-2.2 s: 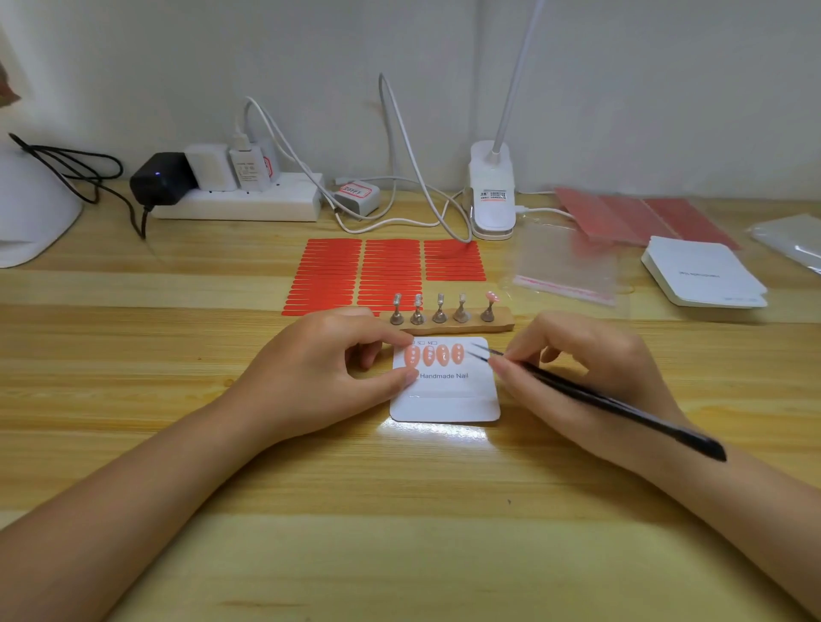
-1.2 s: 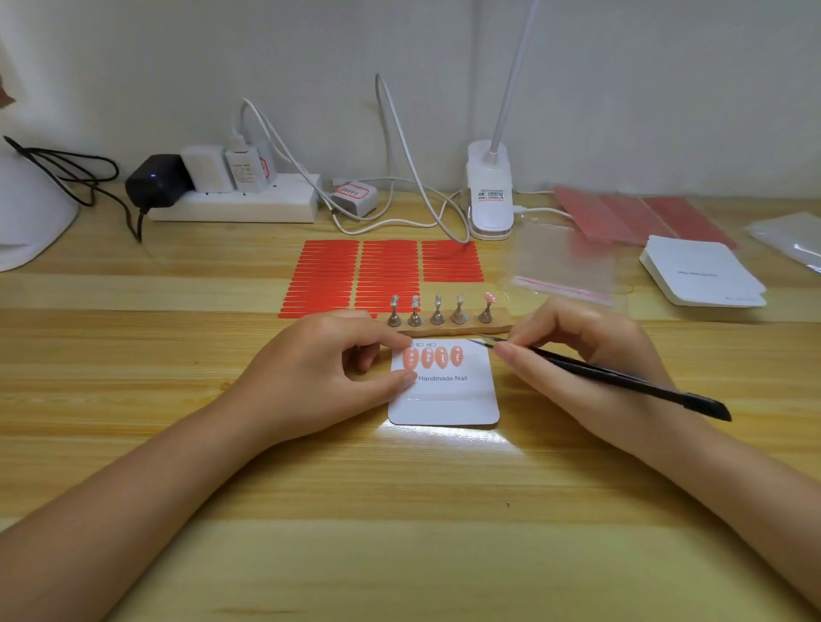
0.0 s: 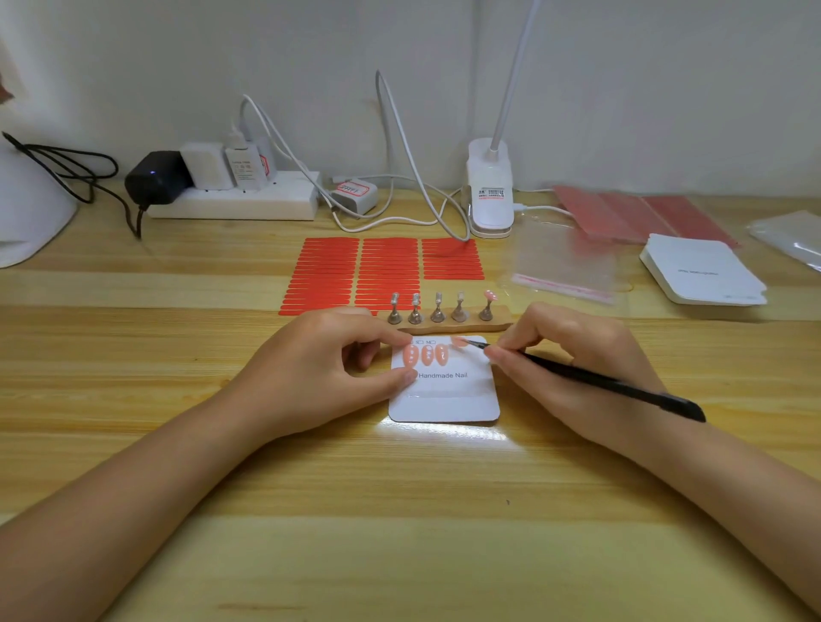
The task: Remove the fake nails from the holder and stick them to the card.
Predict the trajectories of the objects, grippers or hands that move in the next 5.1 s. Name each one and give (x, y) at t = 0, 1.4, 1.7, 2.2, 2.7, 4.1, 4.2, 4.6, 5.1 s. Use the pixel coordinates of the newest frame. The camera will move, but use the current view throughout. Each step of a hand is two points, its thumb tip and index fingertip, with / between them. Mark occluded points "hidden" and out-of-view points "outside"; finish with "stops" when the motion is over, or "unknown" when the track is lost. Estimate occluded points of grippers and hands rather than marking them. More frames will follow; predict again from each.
black tweezers: (584, 376) (604, 374) (594, 371) (547, 387) (549, 383) (543, 379) (542, 380) (540, 387) (647, 359)
pink fake nail: (458, 342) (454, 357) (454, 357) (461, 363) stops
right hand: (490, 350)/(503, 359) (501, 334)/(502, 350) (486, 332)/(489, 334) (460, 371)/(465, 363) (457, 376)/(472, 360) (463, 363)/(480, 361) (463, 365)/(480, 363) (463, 366)/(473, 363) (546, 290)/(482, 316)

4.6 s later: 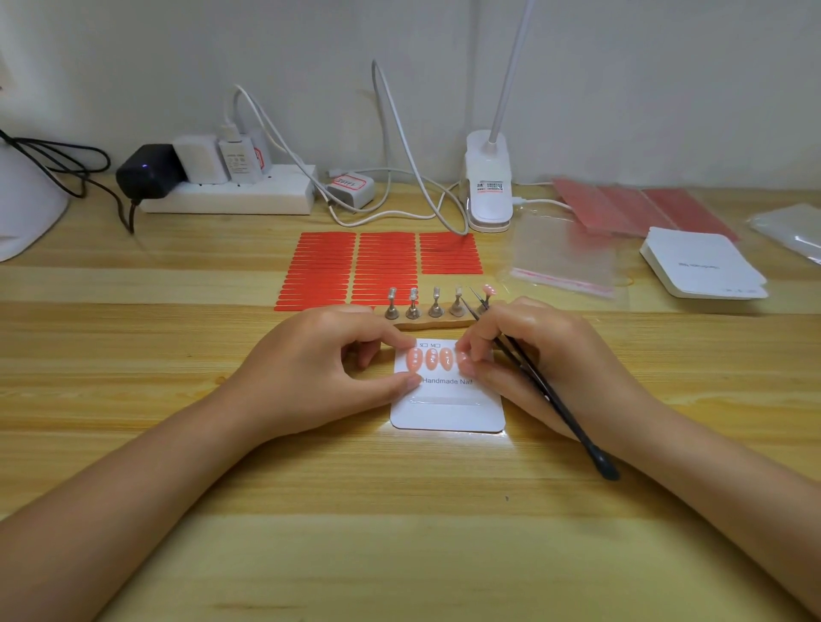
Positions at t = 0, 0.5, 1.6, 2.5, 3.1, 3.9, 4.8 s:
black tweezers: (539, 382) (649, 353) (592, 379) (596, 380) (597, 373) (596, 382) (644, 323)
right hand: (461, 362)/(471, 358) (545, 284)/(481, 311) (477, 340)/(499, 353) (485, 341)/(508, 359) (487, 336)/(509, 352) (489, 338)/(512, 353) (559, 268)/(539, 307)

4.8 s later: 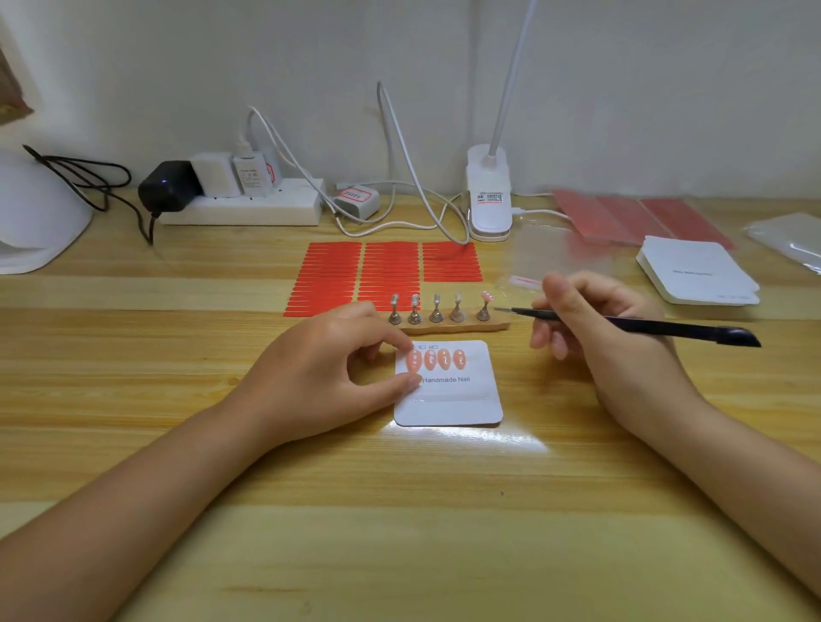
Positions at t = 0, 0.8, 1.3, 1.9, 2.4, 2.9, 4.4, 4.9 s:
black tweezers: (629, 326) (636, 313) (631, 313) (597, 339) (602, 334) (611, 314) (630, 334) (623, 383)
small pink fake nail: (486, 296) (486, 296) (486, 296) (486, 296) (486, 296) (488, 295) (490, 291) (492, 337)
left hand: (423, 381)/(419, 354) (503, 317)/(477, 293) (498, 309)/(487, 308) (499, 309)/(481, 317) (499, 309)/(479, 317) (491, 306)/(478, 318) (434, 399)/(424, 341) (421, 388)/(431, 346)
right hand: (548, 275)/(532, 312) (551, 282)/(567, 285) (539, 297)/(556, 281) (496, 315)/(518, 307) (508, 307)/(522, 302) (513, 297)/(528, 308) (522, 300)/(531, 309) (510, 349)/(515, 359)

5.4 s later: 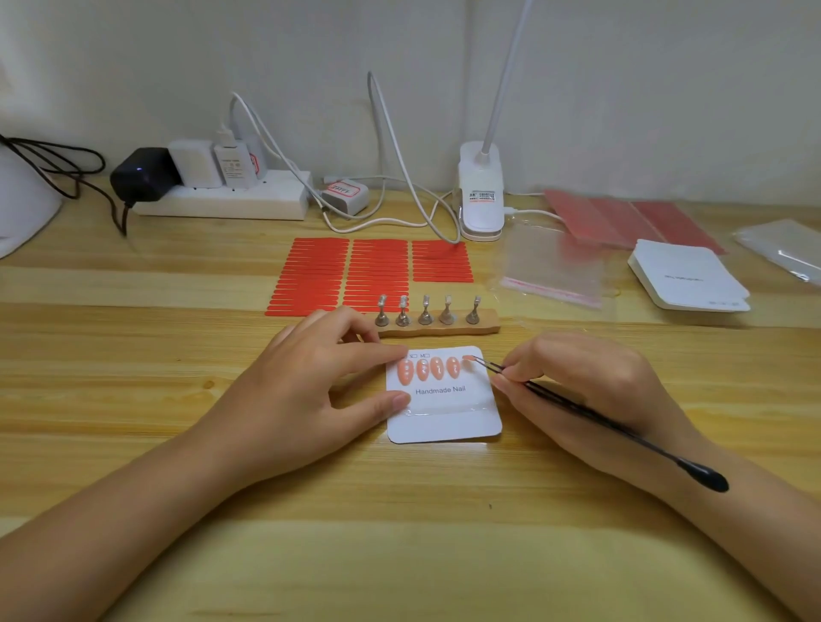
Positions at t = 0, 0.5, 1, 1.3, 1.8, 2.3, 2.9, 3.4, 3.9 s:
black tweezers: (605, 413) (594, 431) (588, 448) (613, 418) (562, 408) (559, 404) (551, 404) (670, 363) (611, 424)
small pink fake nail: (475, 355) (469, 367) (467, 370) (467, 364) (474, 375) (473, 376) (472, 373) stops
left hand: (408, 396)/(420, 348) (409, 399)/(419, 348) (408, 396)/(420, 346) (407, 397)/(421, 347) (414, 407)/(423, 360) (418, 407)/(426, 361) (418, 412)/(429, 362) (415, 409)/(422, 360) (410, 406)/(418, 359)

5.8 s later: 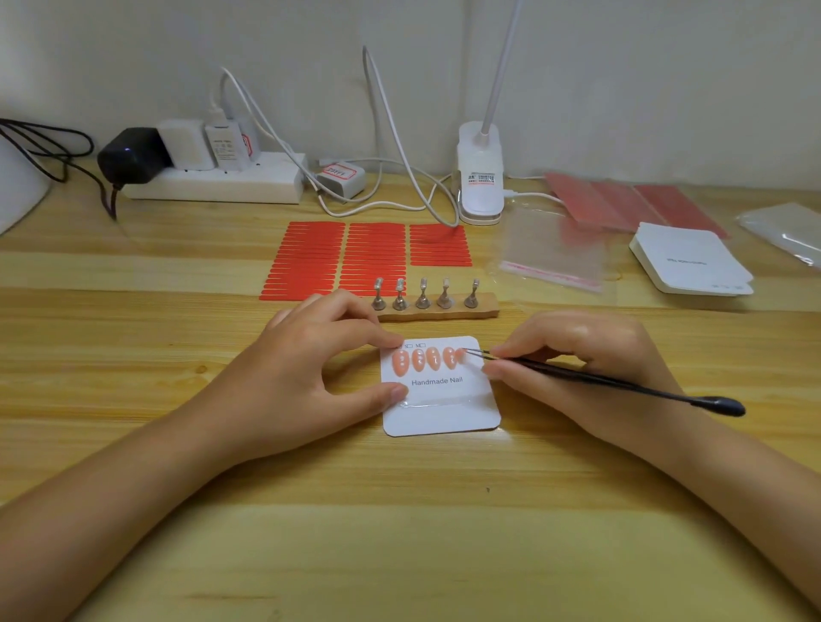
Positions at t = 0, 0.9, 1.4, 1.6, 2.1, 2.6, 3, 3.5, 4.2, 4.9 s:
black tweezers: (603, 381) (606, 395) (595, 435) (593, 453) (596, 370) (560, 396) (558, 390) (549, 380) (554, 391) (623, 366)
right hand: (467, 372)/(476, 368) (485, 355)/(495, 363) (491, 365)/(507, 375) (486, 378)/(504, 382) (470, 342)/(477, 331) (461, 358)/(481, 341) (462, 360)/(484, 339) (460, 360)/(479, 335) (461, 363)/(484, 344) (520, 290)/(521, 322)

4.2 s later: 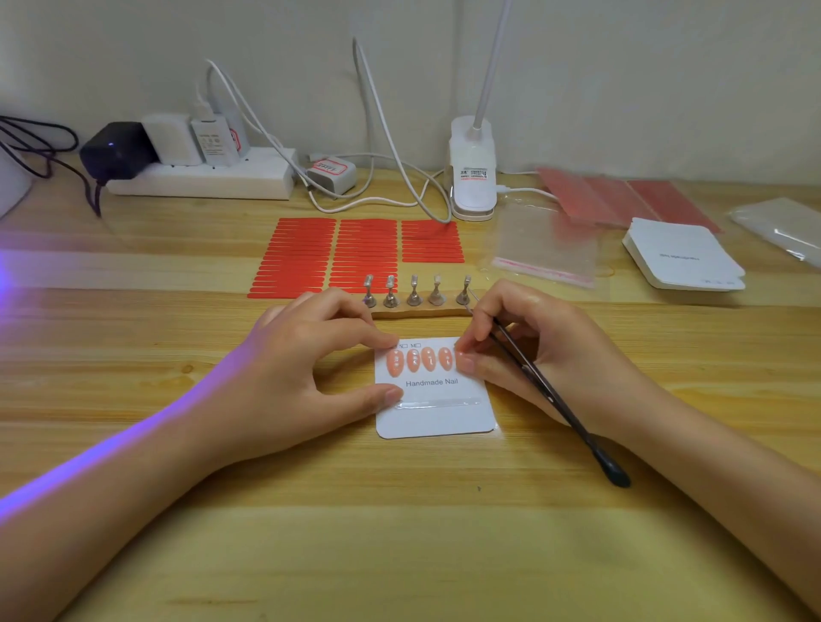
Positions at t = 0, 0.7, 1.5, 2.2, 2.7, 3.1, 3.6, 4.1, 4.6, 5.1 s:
black tweezers: (545, 389) (614, 363) (605, 368) (601, 376) (599, 366) stops
right hand: (452, 361)/(475, 342) (511, 287)/(512, 319) (483, 344)/(510, 357) (478, 343)/(523, 355) (473, 346)/(517, 357) (478, 339)/(522, 351) stops

